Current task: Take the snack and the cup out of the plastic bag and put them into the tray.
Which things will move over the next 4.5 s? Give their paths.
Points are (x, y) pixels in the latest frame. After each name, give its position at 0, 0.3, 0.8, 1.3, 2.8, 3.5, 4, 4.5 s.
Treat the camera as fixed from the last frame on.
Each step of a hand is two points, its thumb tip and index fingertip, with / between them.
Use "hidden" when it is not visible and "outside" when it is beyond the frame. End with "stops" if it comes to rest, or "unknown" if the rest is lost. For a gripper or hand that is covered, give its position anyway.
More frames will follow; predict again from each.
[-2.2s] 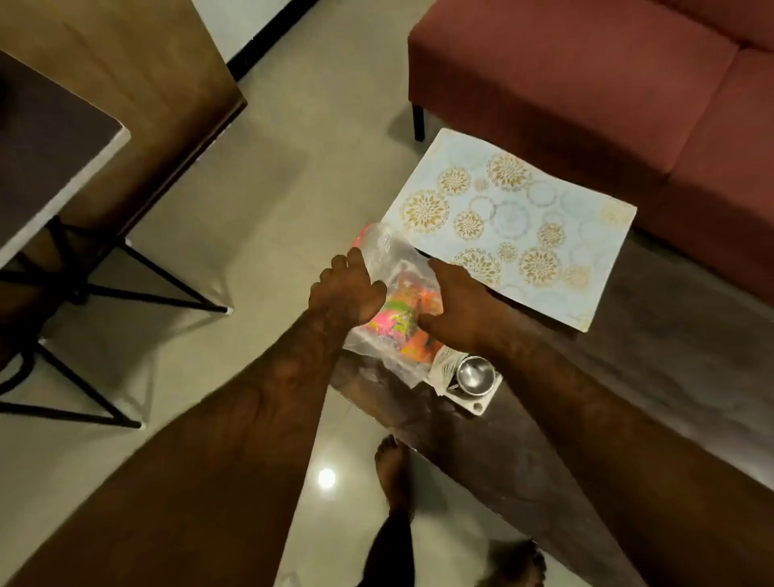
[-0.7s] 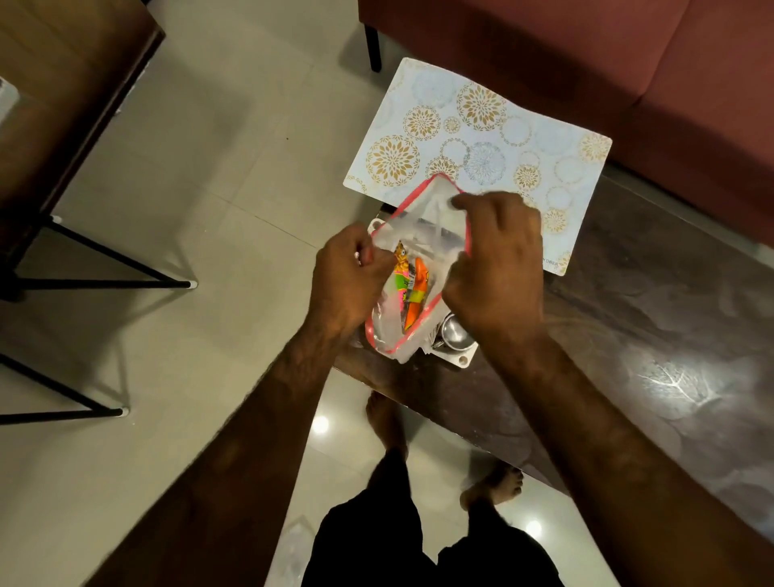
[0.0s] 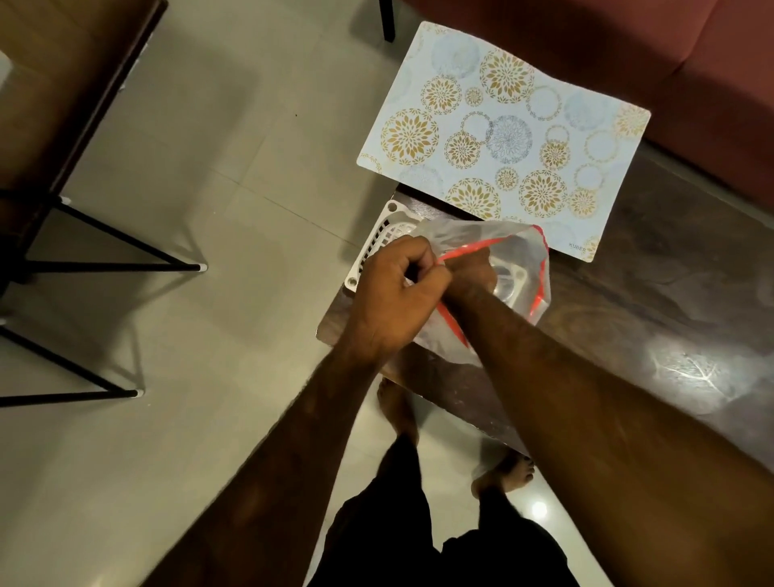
clear plastic bag with red rim: (484, 276) (462, 279) (377, 274) (346, 293) (447, 296) (364, 321) (334, 329) (405, 353)
pink snack packet: (419, 294) (419, 303) (682, 183) (430, 252) (387, 270) stops
orange Kurkure snack packet: (408, 294) (396, 298) (373, 307) (326, 321) hidden (487, 202) (420, 248) hidden
left hand: (436, 265)/(423, 284) (408, 254)/(397, 270) (312, 233)/(312, 246) (277, 240)/(273, 251) (349, 246)/(350, 260) (268, 329)/(279, 332) (269, 354)/(282, 354) (345, 279)/(369, 289)
right hand: (438, 267)/(452, 259) (432, 273)/(436, 277) (695, 164)/(646, 163) (450, 224)/(465, 227) unknown

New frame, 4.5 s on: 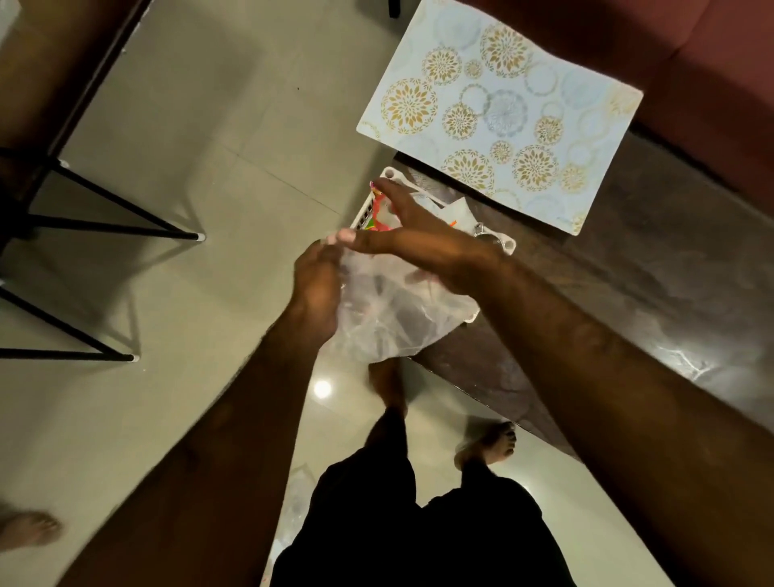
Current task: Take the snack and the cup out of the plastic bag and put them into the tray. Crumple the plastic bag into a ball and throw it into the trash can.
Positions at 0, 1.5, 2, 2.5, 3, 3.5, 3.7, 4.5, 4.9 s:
clear plastic bag with red rim: (393, 303) outside outside outside outside outside outside outside hidden
left hand: (339, 231)/(362, 244) outside outside outside outside outside outside outside outside
right hand: (337, 229)/(366, 180) outside outside outside outside outside outside outside outside

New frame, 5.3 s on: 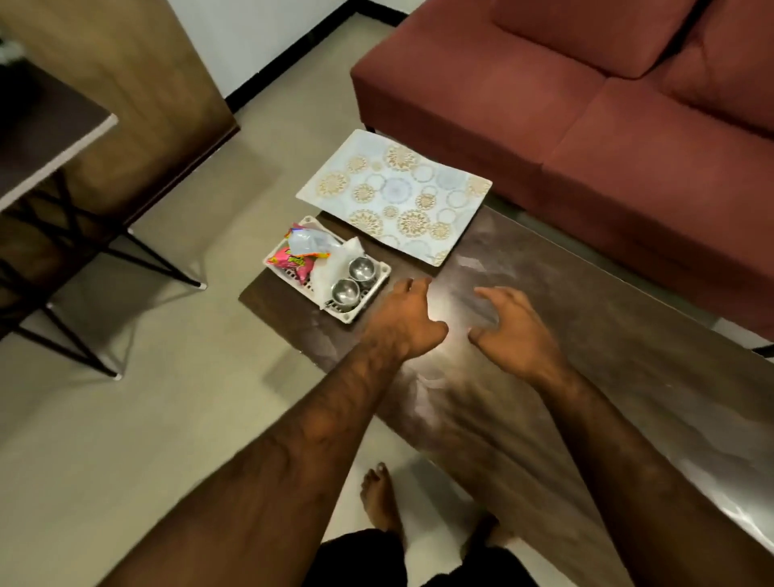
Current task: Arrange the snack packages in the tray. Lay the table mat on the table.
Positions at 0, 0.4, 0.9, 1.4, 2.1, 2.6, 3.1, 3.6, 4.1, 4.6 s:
orange Kurkure snack packet: (311, 241) (311, 241) (311, 241) (307, 243) (307, 217) (315, 239) (325, 246) (305, 256) stops
pale floral table mat: (394, 194) (394, 194) (394, 194) (394, 194) (394, 194) (394, 194) (394, 194) (394, 194) (405, 200) (412, 205)
left hand: (442, 323)/(425, 275) (346, 287)/(330, 256) (307, 255)/(300, 240) (291, 251)/(301, 226) (302, 225)/(304, 212) (308, 219)/(309, 223) (289, 225)/(294, 232) (291, 237)/(286, 245) (313, 195)/(309, 197) (319, 190)/(310, 182)
right hand: (469, 328)/(475, 284) (366, 286)/(367, 255) (339, 262)/(343, 244) (299, 257)/(316, 231) (308, 212)/(311, 211) (322, 218)/(318, 225) (332, 221)/(331, 234) (329, 234)/(328, 227) (394, 233)/(398, 224) (435, 240)/(451, 235)

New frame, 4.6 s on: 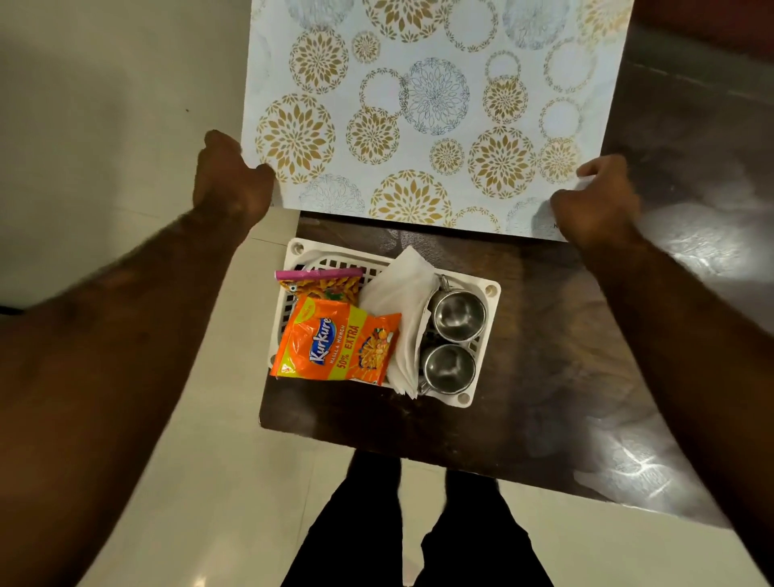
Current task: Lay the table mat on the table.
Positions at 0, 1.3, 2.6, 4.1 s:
pale floral table mat: (429, 99) (773, 274) (757, 324) (753, 326)
left hand: (266, 166)/(234, 152) (600, 379)/(582, 333) (658, 385)/(623, 350) (579, 438)/(551, 375)
right hand: (557, 199)/(578, 172) outside outside (697, 417)/(707, 345)

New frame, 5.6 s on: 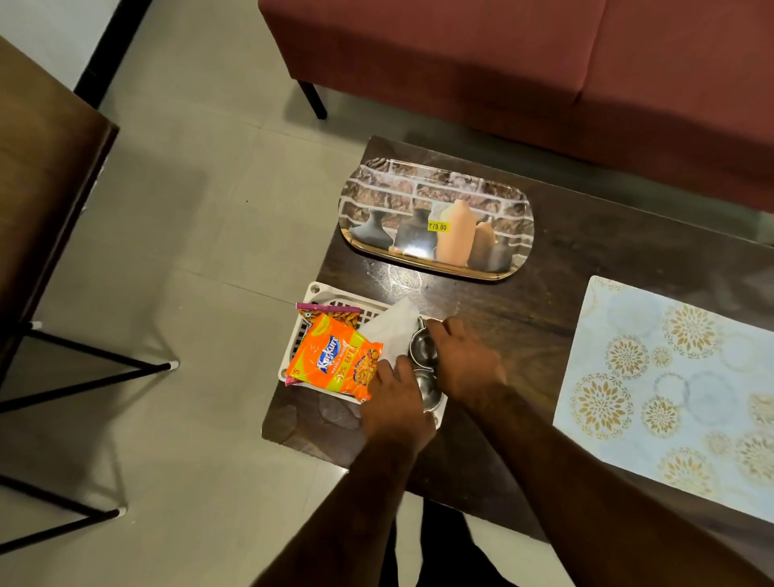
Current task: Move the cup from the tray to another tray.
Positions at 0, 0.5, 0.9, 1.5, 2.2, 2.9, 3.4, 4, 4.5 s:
small steel cup: (427, 347) (439, 340) (489, 244) (497, 191) (509, 188) (503, 195) stops
small steel cup: (426, 391) (430, 387) (464, 312) (481, 250) (490, 239) (494, 233) (494, 236) stops
left hand: (429, 415)/(406, 368) (448, 413)/(414, 368) (489, 337)/(448, 294) (498, 269)/(463, 237) (510, 254)/(471, 226) (516, 249)/(469, 225) (506, 256)/(474, 225) (514, 262)/(473, 226) (364, 284)/(360, 274)
right hand: (438, 365)/(429, 324) (443, 365)/(442, 316) (480, 268)/(496, 225) (493, 210)/(510, 175) (499, 204)/(522, 162) (538, 211)/(531, 176) (529, 209)/(519, 201) (532, 209)/(521, 192) (429, 280)/(413, 273)

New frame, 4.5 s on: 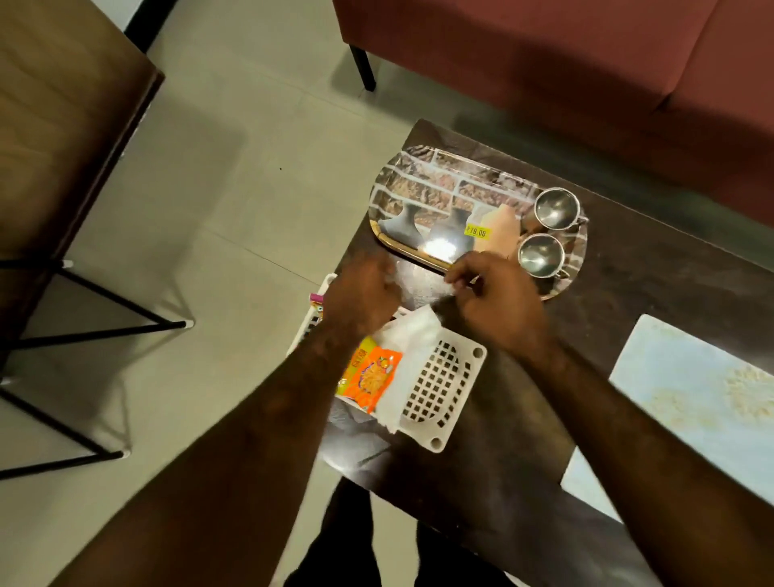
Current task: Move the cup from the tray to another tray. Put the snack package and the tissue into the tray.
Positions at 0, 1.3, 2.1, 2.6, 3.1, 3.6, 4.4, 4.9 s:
pink snack packet: (318, 303) (318, 303) (318, 303) (318, 303) (318, 303) (318, 303) (330, 351) (370, 296)
orange Kurkure snack packet: (366, 373) (368, 297) (453, 201) (479, 183) (477, 192) stops
left hand: (385, 287)/(382, 275) (347, 255)/(360, 261) (439, 194)/(435, 187) (469, 179)/(459, 177) (453, 190)/(428, 155) (382, 274)/(386, 276) (333, 326)/(338, 316) (361, 274)/(371, 260)
right hand: (456, 296)/(440, 286) (391, 297)/(400, 284) (509, 191)/(501, 196) (516, 218)/(510, 196) (479, 239)/(486, 203) (396, 298)/(392, 293) (337, 351)/(359, 318) (376, 301)/(403, 290)

